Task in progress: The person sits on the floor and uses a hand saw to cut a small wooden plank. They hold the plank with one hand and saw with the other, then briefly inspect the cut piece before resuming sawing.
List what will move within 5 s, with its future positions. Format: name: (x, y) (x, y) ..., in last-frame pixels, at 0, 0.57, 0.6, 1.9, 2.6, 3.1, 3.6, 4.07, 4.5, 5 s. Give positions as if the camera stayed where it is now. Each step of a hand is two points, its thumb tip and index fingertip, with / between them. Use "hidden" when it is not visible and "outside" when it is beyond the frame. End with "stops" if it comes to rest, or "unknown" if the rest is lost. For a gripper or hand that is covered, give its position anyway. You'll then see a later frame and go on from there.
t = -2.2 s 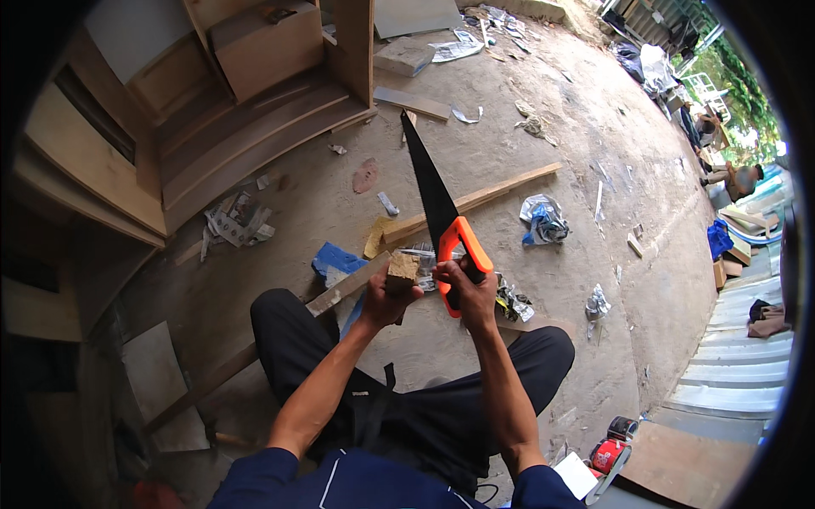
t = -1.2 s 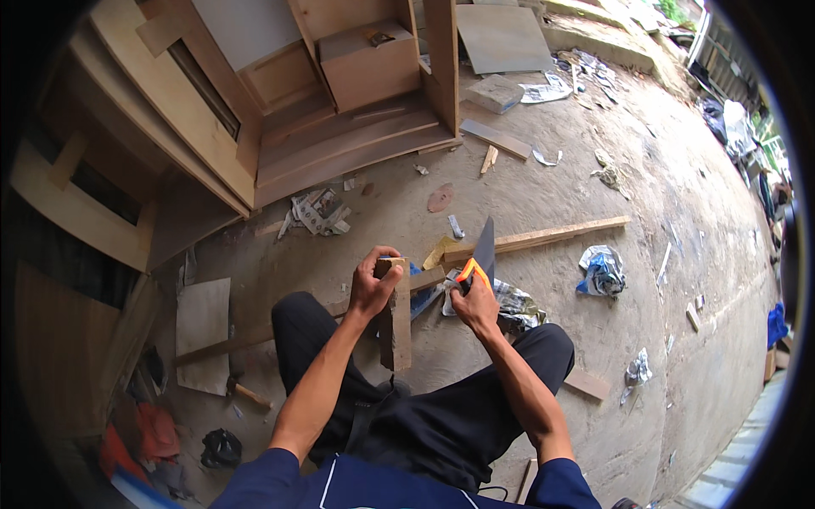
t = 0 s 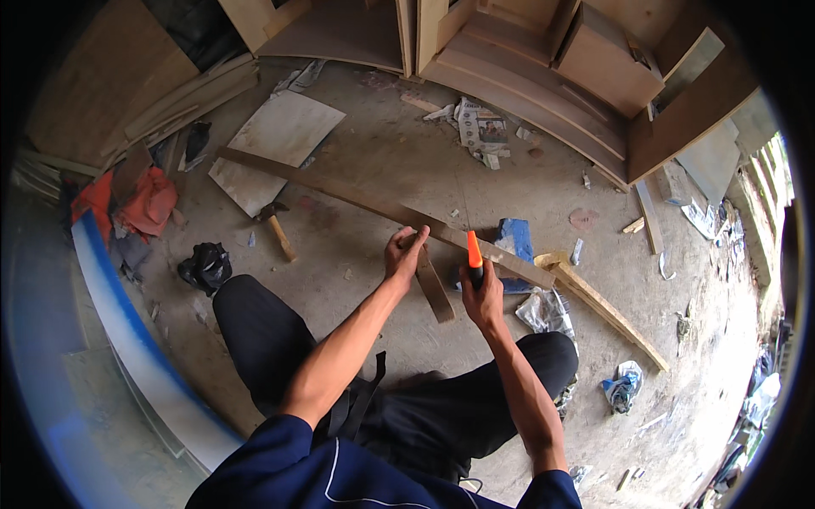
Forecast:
hand saw with orange handle: (471, 229) (465, 218) (464, 218) (441, 217) (424, 208) (431, 207) (541, 262) (546, 260) (556, 271) (534, 302)
short wooden block: (430, 282) (342, 230) (343, 229) (339, 227) (323, 235) (324, 254) stops
long wooden plank: (397, 214) (397, 214) (397, 214) (397, 214) (397, 214) (397, 214) (392, 221) (378, 227) (375, 229) (369, 224)
left hand: (421, 226)/(417, 234) (353, 228)/(338, 208) (355, 229)/(340, 206) (342, 220)/(323, 201) (312, 235)/(313, 246) (363, 220)/(367, 231) (419, 216)/(415, 222) (402, 231)/(398, 231) (401, 233)/(399, 231) (394, 226)/(393, 230)
right hand: (463, 271)/(476, 265) (455, 262)/(468, 253) (455, 263)/(468, 254) (434, 257)/(447, 253) (425, 249)/(439, 246) (447, 258)/(458, 254) (554, 319)/(556, 313) (570, 309)/(564, 309) (615, 309)/(598, 311) (592, 310)/(579, 328)

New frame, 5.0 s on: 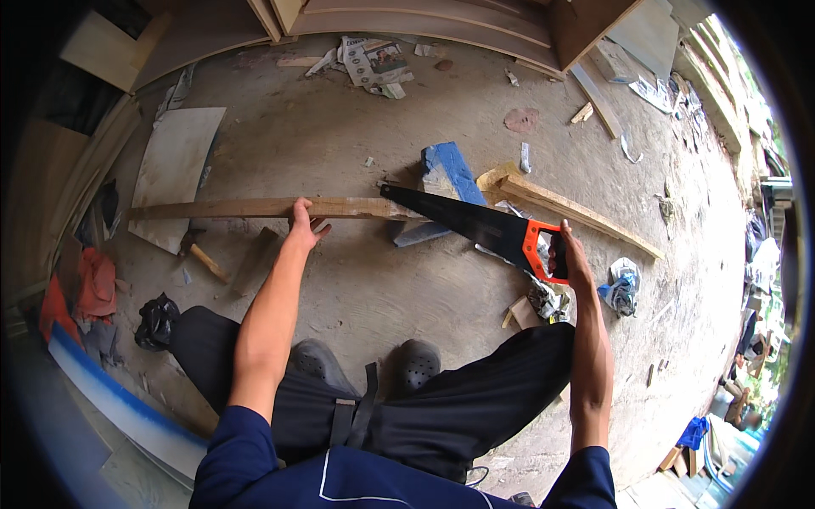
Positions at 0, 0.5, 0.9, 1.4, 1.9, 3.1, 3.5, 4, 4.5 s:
hand saw with orange handle: (494, 230) (488, 227) (482, 238) (485, 243) (490, 245) (477, 253) stops
long wooden plank: (293, 207) (293, 213) (289, 224) (286, 223) (295, 222) (320, 224) stops
left hand: (311, 201)/(314, 205) (318, 203)/(318, 207) (319, 220)/(325, 221) (322, 222)/(330, 220) (325, 216)/(338, 220) (398, 235)/(383, 218) stops
right hand: (565, 222)/(555, 245) (561, 208)/(556, 227) (552, 217)/(550, 237) (553, 220)/(551, 241) (548, 225)/(552, 244) (537, 234)/(542, 252) stops

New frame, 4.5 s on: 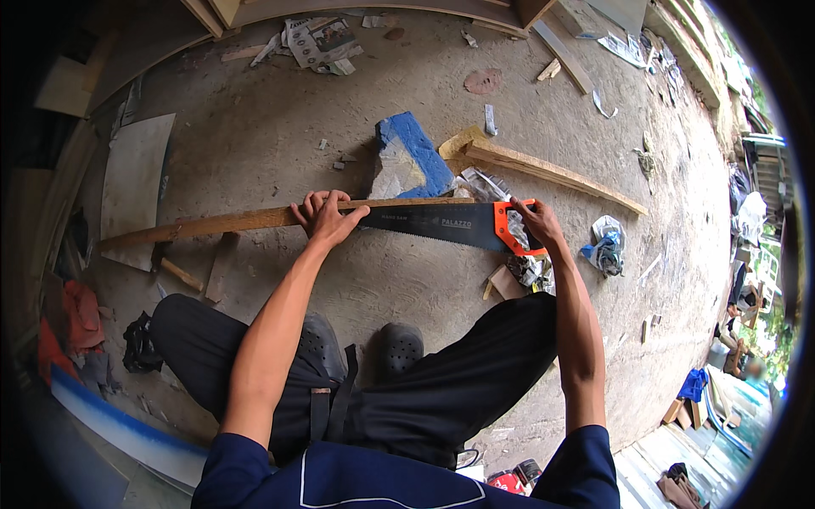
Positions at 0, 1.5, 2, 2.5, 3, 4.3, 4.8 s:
hand saw with orange handle: (455, 223) (453, 222) (452, 224) (453, 224) (456, 223) (597, 275) (553, 223)
long wooden plank: (284, 218) (282, 217) (284, 217) (283, 218) (283, 218) (337, 187) (351, 188)
left hand: (367, 215)/(346, 203) (368, 212)/(345, 201) (369, 212)/(349, 200) (370, 207)/(357, 203) (363, 204)/(345, 209) (426, 181)/(408, 175) (443, 184)/(424, 177)
right hand: (512, 200)/(522, 217) (509, 201)/(523, 218) (511, 200)/(525, 222) (510, 202)/(526, 220) (510, 203)/(519, 222) (643, 325)/(631, 337) (584, 276)/(564, 279)

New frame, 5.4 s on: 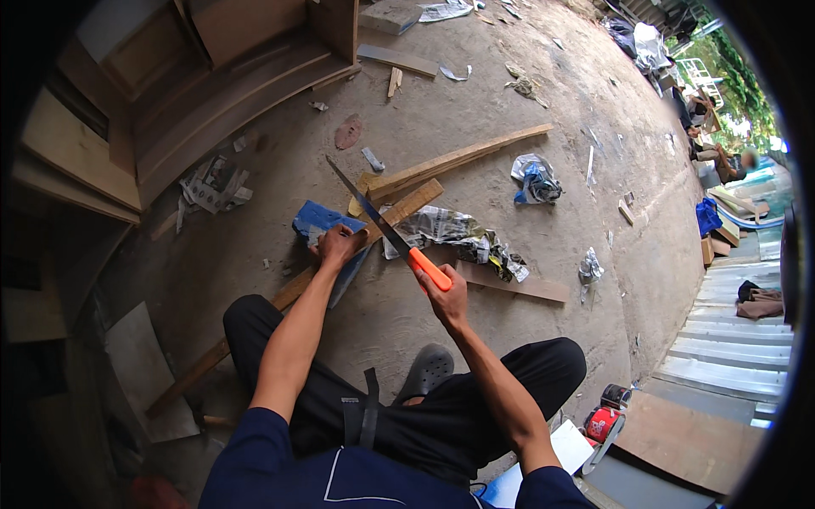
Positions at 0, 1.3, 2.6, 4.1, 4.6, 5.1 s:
hand saw with orange handle: (399, 243) (431, 216) (438, 217) (436, 218) (441, 219) (546, 216)
right hand: (420, 273)/(431, 280) (462, 165)/(481, 176) (469, 162)/(486, 173) (469, 161)/(485, 171) (473, 168)/(492, 182) (605, 236)/(605, 233)

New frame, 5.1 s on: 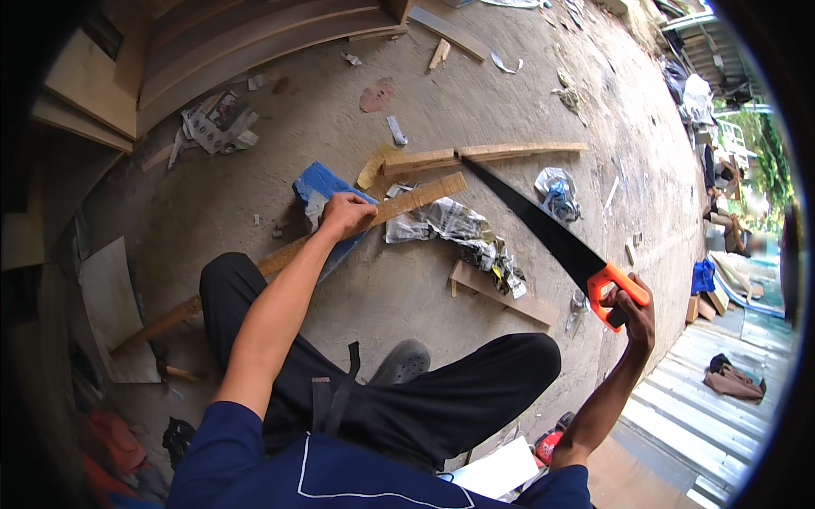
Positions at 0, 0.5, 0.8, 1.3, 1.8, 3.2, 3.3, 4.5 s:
hand saw with orange handle: (567, 248) (392, 214) (390, 218) (386, 220) (383, 224) (483, 197) (476, 194) (427, 227)
long wooden plank: (280, 258) (281, 253) (280, 256) (280, 255) (281, 251) (299, 241) (299, 243) (315, 234)
left hand: (373, 213)/(365, 212) (368, 206)/(361, 203) (367, 206)/(361, 203) (365, 202)/(360, 201) (354, 201)/(351, 200) (386, 216)/(384, 192) (391, 216)/(388, 192) (401, 213)/(390, 195)
right hand: (619, 291)/(619, 285) (403, 256)/(413, 268) (401, 261)/(408, 269) (395, 265)/(405, 273) (389, 263)/(398, 269) (495, 240)/(487, 249) (490, 239)/(483, 246) (435, 277)/(442, 287)

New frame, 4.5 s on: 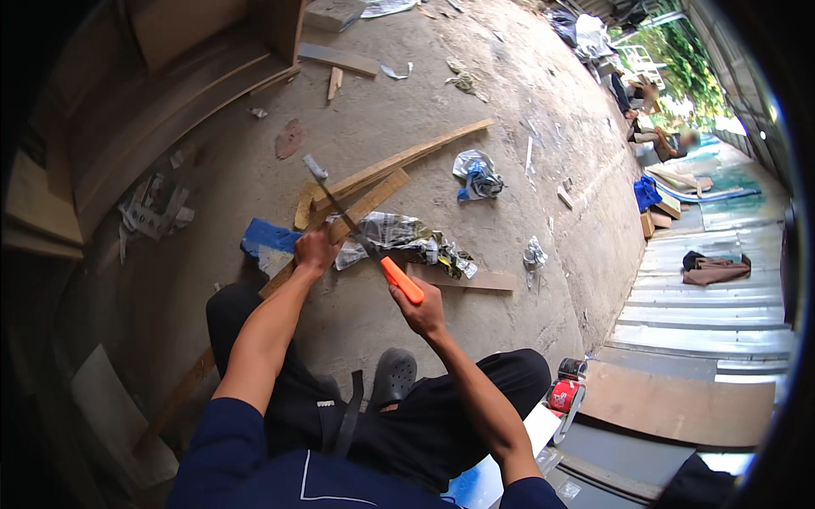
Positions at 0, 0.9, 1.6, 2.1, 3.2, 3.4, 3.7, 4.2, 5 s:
hand saw with orange handle: (369, 247) (373, 240) (357, 242) (358, 253) (372, 271) (378, 277) (384, 280) (388, 270) (348, 240)
left hand: (343, 242)/(328, 229) (331, 243)/(316, 227) (327, 235)/(314, 232) (326, 234)/(312, 235) (325, 237)/(308, 238) (323, 238)/(305, 239) (324, 234)/(305, 237) (330, 241)/(311, 239) (328, 232)/(320, 238)
right hand: (391, 287)/(400, 293) (392, 277)/(403, 283) (383, 279)/(390, 282) (381, 291)/(390, 295) (398, 310)/(405, 312) (404, 314)/(411, 315) (408, 317)/(413, 318) (411, 305)/(414, 309) (370, 273)/(377, 275)

